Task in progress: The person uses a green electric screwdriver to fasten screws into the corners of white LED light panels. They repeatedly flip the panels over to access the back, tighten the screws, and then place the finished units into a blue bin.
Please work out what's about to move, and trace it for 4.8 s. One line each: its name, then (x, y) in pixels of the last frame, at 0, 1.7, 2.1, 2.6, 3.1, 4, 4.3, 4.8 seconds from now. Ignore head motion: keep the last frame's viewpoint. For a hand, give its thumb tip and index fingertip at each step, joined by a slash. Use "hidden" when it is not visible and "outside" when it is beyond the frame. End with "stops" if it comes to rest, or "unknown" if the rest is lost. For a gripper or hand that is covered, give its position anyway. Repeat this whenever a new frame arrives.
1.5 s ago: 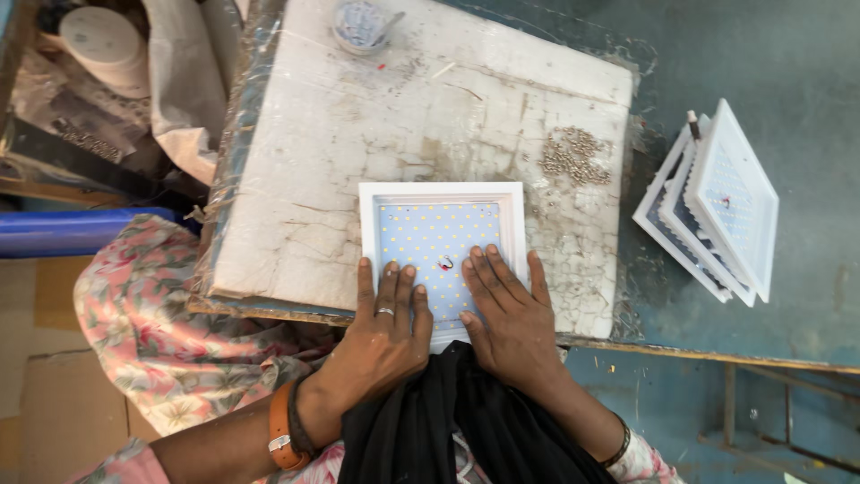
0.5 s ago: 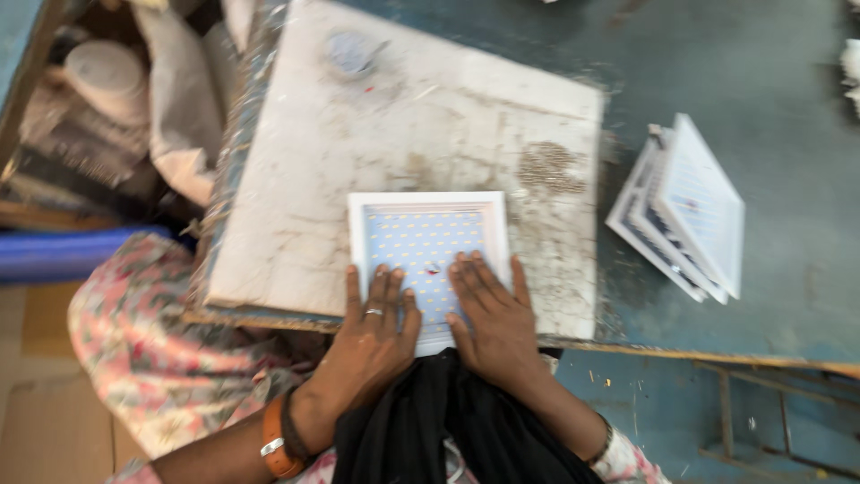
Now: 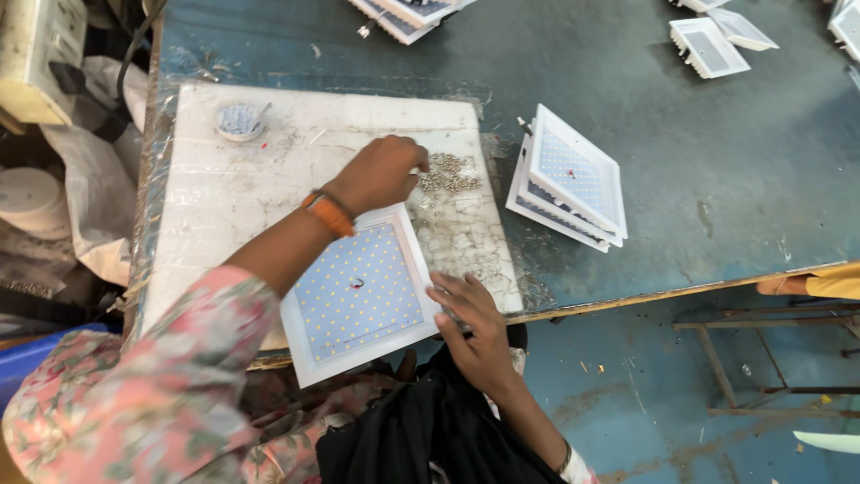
white square LED light panel: (359, 292) (374, 270) stops
green electric screwdriver: hidden (467, 57) (495, 98) (513, 117) (526, 119) (552, 87) (547, 100) (547, 99)
left hand: (414, 178)/(419, 175) (366, 223)/(373, 222) (359, 223)/(366, 220) (359, 220)/(366, 219) (393, 187)/(405, 184) (409, 237)/(390, 229) stops
right hand: (439, 316)/(430, 289) outside (561, 32)/(518, 26) (556, 89)/(515, 76) (580, 92)/(536, 67) (624, 106)/(522, 53) (583, 121)/(507, 63) (584, 133)/(516, 62)

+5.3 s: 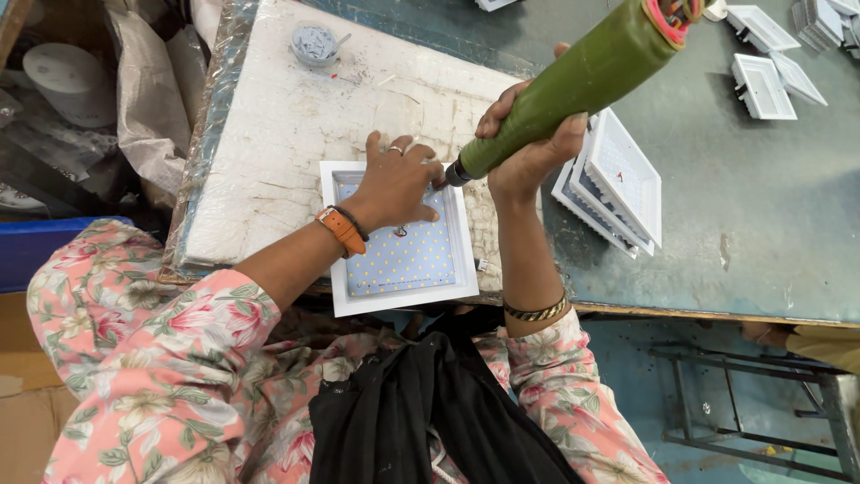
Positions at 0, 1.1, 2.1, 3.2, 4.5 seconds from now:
green electric screwdriver: (571, 89) (592, 70) (519, 69) (451, 55) (605, 111)
left hand: (431, 223)/(434, 191) (387, 214)/(383, 214) (360, 215)/(345, 214) (364, 222)/(351, 195) (394, 222)/(393, 226)
right hand: (586, 115)/(559, 46) (630, 94)/(577, 24) (574, 102)/(505, 19) (464, 91)/(419, 20) (681, 140)/(600, 77)

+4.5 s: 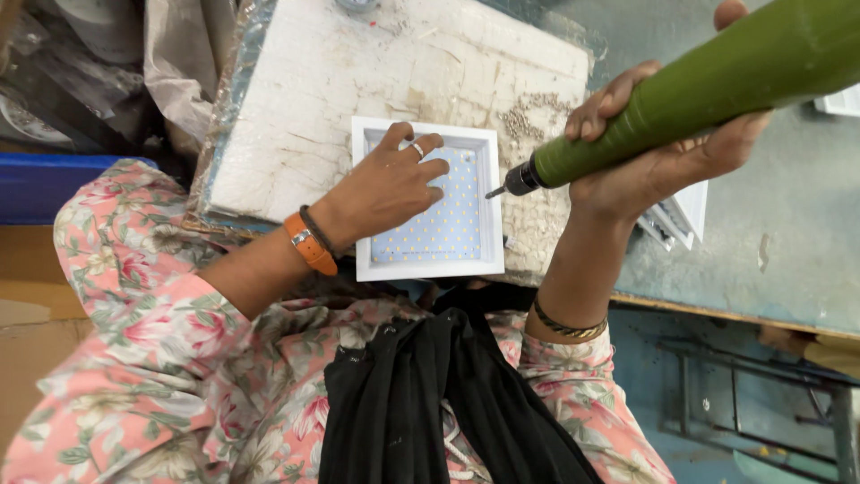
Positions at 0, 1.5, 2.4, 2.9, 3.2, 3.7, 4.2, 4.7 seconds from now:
white square LED light panel: (427, 200) (414, 194) (418, 207) (418, 207) (418, 207) (418, 207) (408, 209) (407, 207)
green electric screwdriver: (685, 97) (668, 204) (674, 200) (672, 170) (671, 159) (654, 173) (660, 220) (604, 218)
small silver screw: hidden hidden hidden hidden hidden (381, 251) (392, 282) (392, 271)
left hand: (424, 193)/(422, 197) (462, 273)/(464, 243) (441, 237)/(449, 206) (414, 207)/(406, 219) (420, 201)/(416, 199) (381, 255)/(375, 252) (390, 292)/(382, 287) (398, 287)/(375, 285)
right hand: (771, 139)/(687, 57) (718, 261)/(688, 144) (719, 255)/(684, 144) (762, 221)/(705, 104) (764, 211)/(710, 94) (774, 218)/(721, 80) (820, 277)/(748, 126) (753, 281)/(626, 143)

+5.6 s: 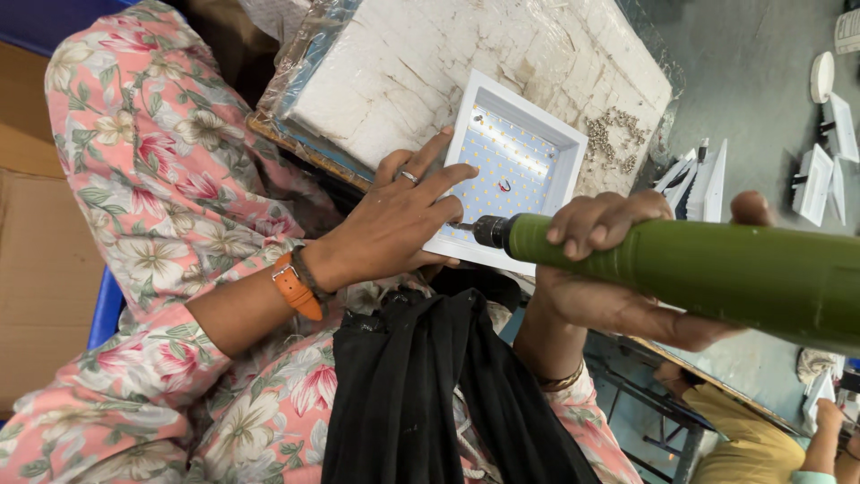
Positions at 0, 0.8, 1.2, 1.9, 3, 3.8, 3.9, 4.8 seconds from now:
green electric screwdriver: (685, 266) (679, 272) (770, 94) (731, 73) (815, 136) (795, 154) (785, 156) (744, 298)
left hand: (452, 265)/(453, 219) (458, 256)/(473, 191) (445, 242)/(465, 205) (448, 226)/(469, 197) (444, 243)/(475, 197) (452, 261)/(479, 205) (453, 259)/(480, 205) (461, 254)/(482, 205)
right hand: (735, 343)/(704, 215) (741, 336)/(704, 217) (856, 134)/(823, 25) (794, 114)/(751, 14) outside/(841, 83) (806, 192)/(782, 115) (795, 196)/(777, 121) (783, 356)/(777, 261)

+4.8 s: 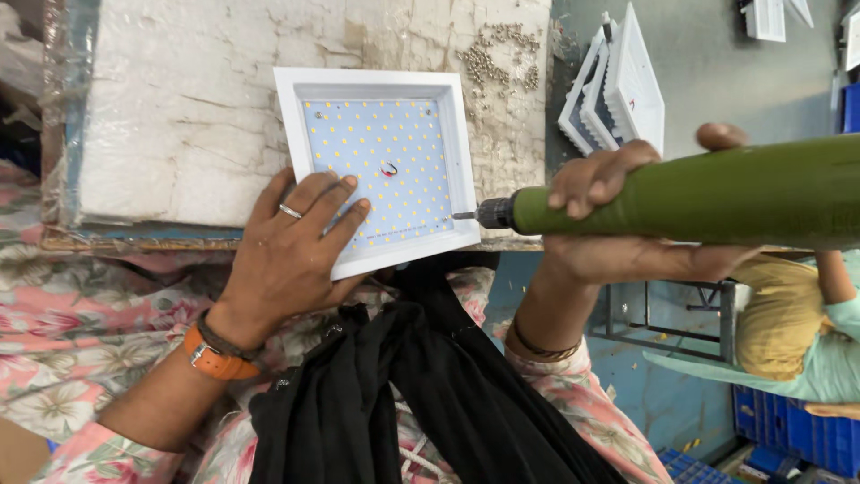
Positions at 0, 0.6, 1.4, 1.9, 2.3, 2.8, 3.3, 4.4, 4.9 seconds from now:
white square LED light panel: (383, 171) (382, 167) (380, 170) (424, 91) (392, 102) (384, 131) (369, 124) stops
green electric screwdriver: (685, 199) (675, 191) (654, 216) (756, 172) (790, 130) (754, 84) (690, 71) (678, 26) (664, 19)
small black cable clamp: hidden hidden hidden hidden (395, 62) (388, 139) (379, 136) (386, 143) (387, 144)
left hand: (367, 265)/(361, 205) (369, 264)/(362, 203) (357, 274)/(360, 209) (346, 133)/(338, 118) outside (435, 287)/(443, 299) (384, 162)/(380, 136) (390, 171)/(385, 142) (390, 175)/(385, 133)
right hand: (748, 256)/(712, 138) (726, 245)/(685, 137) (717, 244)/(654, 163) (839, 215)/(792, 130) (838, 175)/(802, 74) (845, 134)/(786, 23) (766, 138)/outside (724, 107)/outside (707, 93)/outside

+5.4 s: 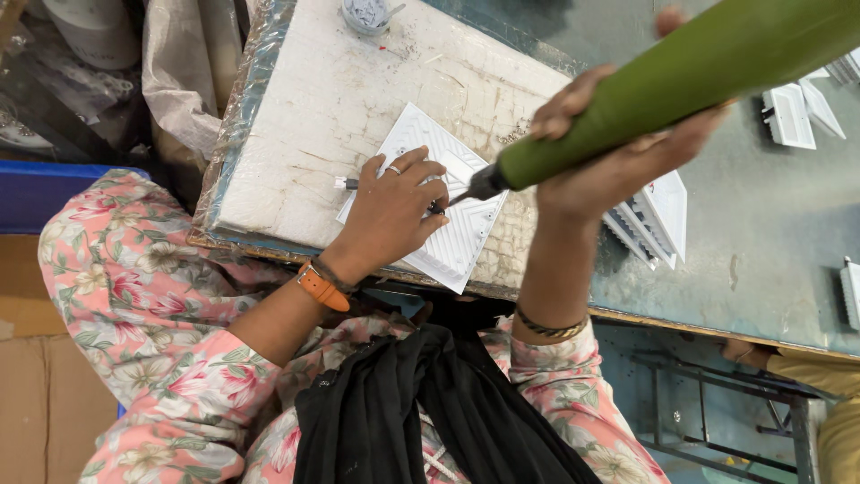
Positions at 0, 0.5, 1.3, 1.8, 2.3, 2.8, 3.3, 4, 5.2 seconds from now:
white square LED light panel: (425, 198) (432, 191) (417, 185) (414, 180) (407, 177) (419, 176) (439, 185) (437, 184) (444, 186)
green electric screwdriver: (658, 91) hidden hidden hidden outside hidden hidden hidden hidden
small black cable clamp: (437, 208) (406, 162) (393, 211) (390, 207) (392, 207) (390, 210) (452, 188) (446, 205) (450, 197)
left hand: (440, 222)/(436, 210) (414, 169)/(405, 157) (404, 216)/(390, 204) (401, 213)/(386, 204) (399, 214)/(386, 200) (394, 217)/(393, 199) (434, 210)/(453, 195) (438, 207)/(437, 204) (441, 201)/(446, 193)
right hand: (727, 118)/(647, 26) (436, 192)/(446, 154) (451, 185)/(451, 186) (448, 185)/(447, 189) (444, 185)/(452, 187) (437, 223)/(435, 207) (427, 262)/(434, 225) (425, 253)/(434, 225) (676, 39)/(711, 28)

